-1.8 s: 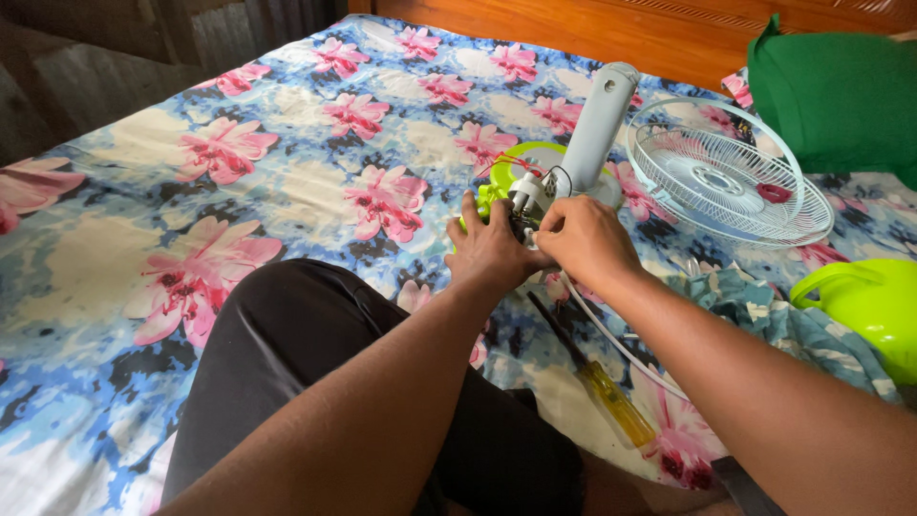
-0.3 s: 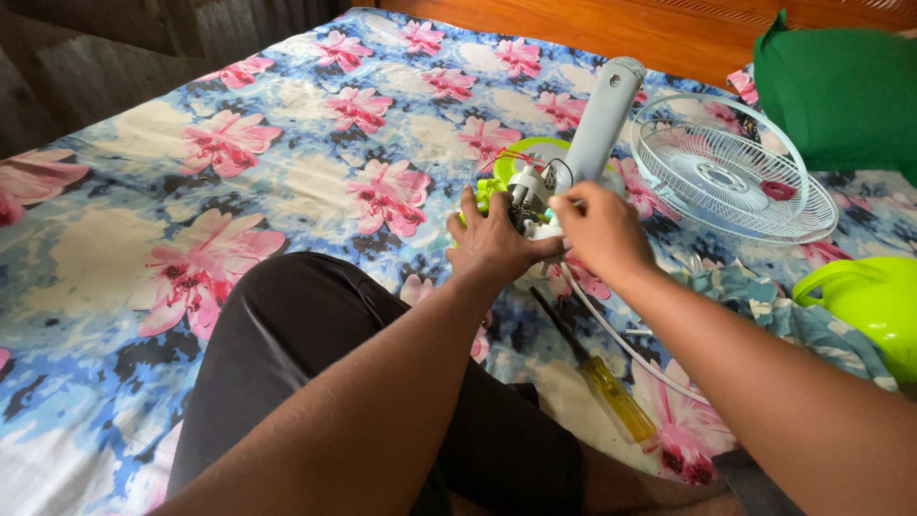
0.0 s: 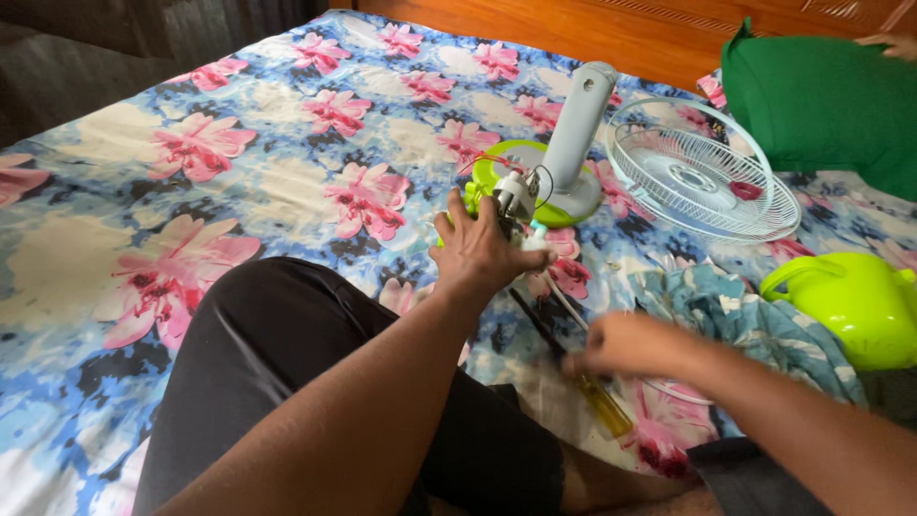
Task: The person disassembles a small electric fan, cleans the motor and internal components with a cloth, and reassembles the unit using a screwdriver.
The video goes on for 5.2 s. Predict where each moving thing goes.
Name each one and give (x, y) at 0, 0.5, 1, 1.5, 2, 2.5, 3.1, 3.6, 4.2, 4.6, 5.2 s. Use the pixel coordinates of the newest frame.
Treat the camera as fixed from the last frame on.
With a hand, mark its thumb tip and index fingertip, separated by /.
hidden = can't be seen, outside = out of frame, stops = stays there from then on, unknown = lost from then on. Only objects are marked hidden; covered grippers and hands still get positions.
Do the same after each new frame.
fan motor assembly with white gearbox and wires: (504, 212) (488, 203) (490, 198) (491, 199) (493, 198) (495, 201) (496, 202) (494, 203) (500, 198) (505, 199) (508, 203)
yellow-handled screwdriver: (580, 373) (674, 279) (612, 266) (612, 255) (614, 256) (615, 258) (613, 268) (615, 255) (619, 260) (623, 263) (622, 270)
left hand: (550, 263)/(486, 202) (536, 240)/(462, 198) (532, 239)/(465, 194) (537, 243)/(466, 195) (537, 246)/(468, 195) (541, 252)/(472, 197) (538, 251)/(473, 198) (540, 252)/(471, 197) (543, 254)/(478, 197) (541, 254)/(483, 195) (549, 260)/(486, 195)
right hand: (575, 367)/(599, 365) (677, 293)/(689, 304) (628, 291)/(645, 287) (635, 286)/(647, 264) (636, 286)/(648, 268) (644, 267)/(648, 263) (644, 284)/(650, 270) (672, 260)/(669, 277) (662, 266)/(660, 289) (660, 265)/(653, 283) (657, 289)/(663, 289)

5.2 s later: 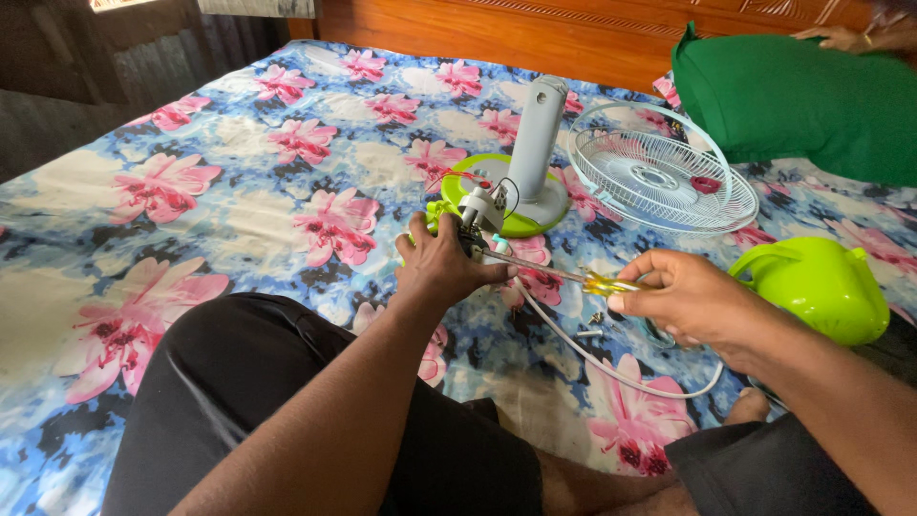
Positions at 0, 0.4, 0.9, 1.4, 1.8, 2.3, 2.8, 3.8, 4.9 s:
yellow-handled screwdriver: (585, 281) (584, 287) (587, 294) (586, 292) (585, 292) (582, 293) (591, 291) (576, 300) (573, 309)
right hand: (619, 296)/(626, 295) (607, 306)/(612, 297) (616, 291)/(617, 323) (607, 310)/(611, 307) (601, 305)/(600, 312) (596, 313)/(600, 310) (598, 309)/(603, 294) (589, 312)/(591, 325) (584, 302)/(571, 334)

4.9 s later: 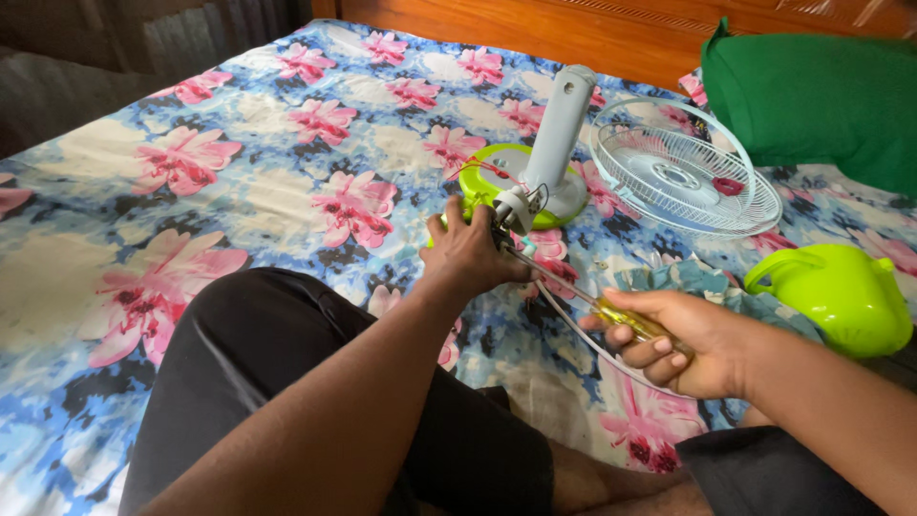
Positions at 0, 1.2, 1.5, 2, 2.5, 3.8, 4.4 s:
right hand: (609, 297)/(593, 329) (616, 275)/(605, 305) (626, 302)/(619, 307) (615, 315)/(606, 287) (618, 291)/(609, 288) (610, 293)/(603, 312) (600, 299)/(601, 304)

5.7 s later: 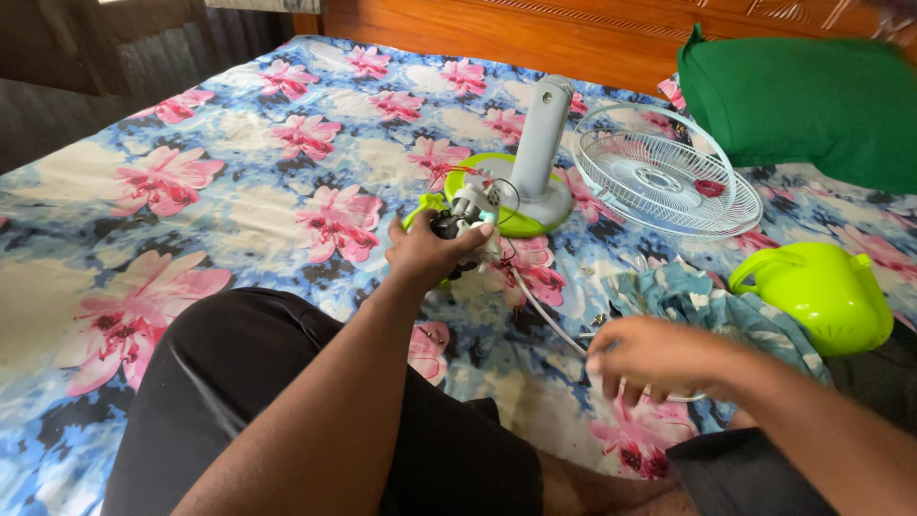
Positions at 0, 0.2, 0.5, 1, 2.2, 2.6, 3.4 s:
fan motor assembly with white gearbox and wires: (461, 225) (466, 231) (472, 232) (464, 227) (463, 235) (467, 243) (471, 243)
small metal screw: hidden hidden hidden hidden (521, 242) (500, 255) (492, 257)
left hand: (486, 233)/(428, 213) (468, 224)/(432, 212) (459, 230)/(430, 218) (481, 247)/(424, 211) (482, 250)/(433, 209) (485, 272)/(446, 211) (488, 277)/(453, 214)
right hand: (589, 364)/(592, 365) (560, 405)/(570, 389) (541, 333)/(538, 321) (518, 321)/(517, 313) (533, 233)/(529, 226) (509, 258)/(503, 249) (502, 263)/(501, 254)

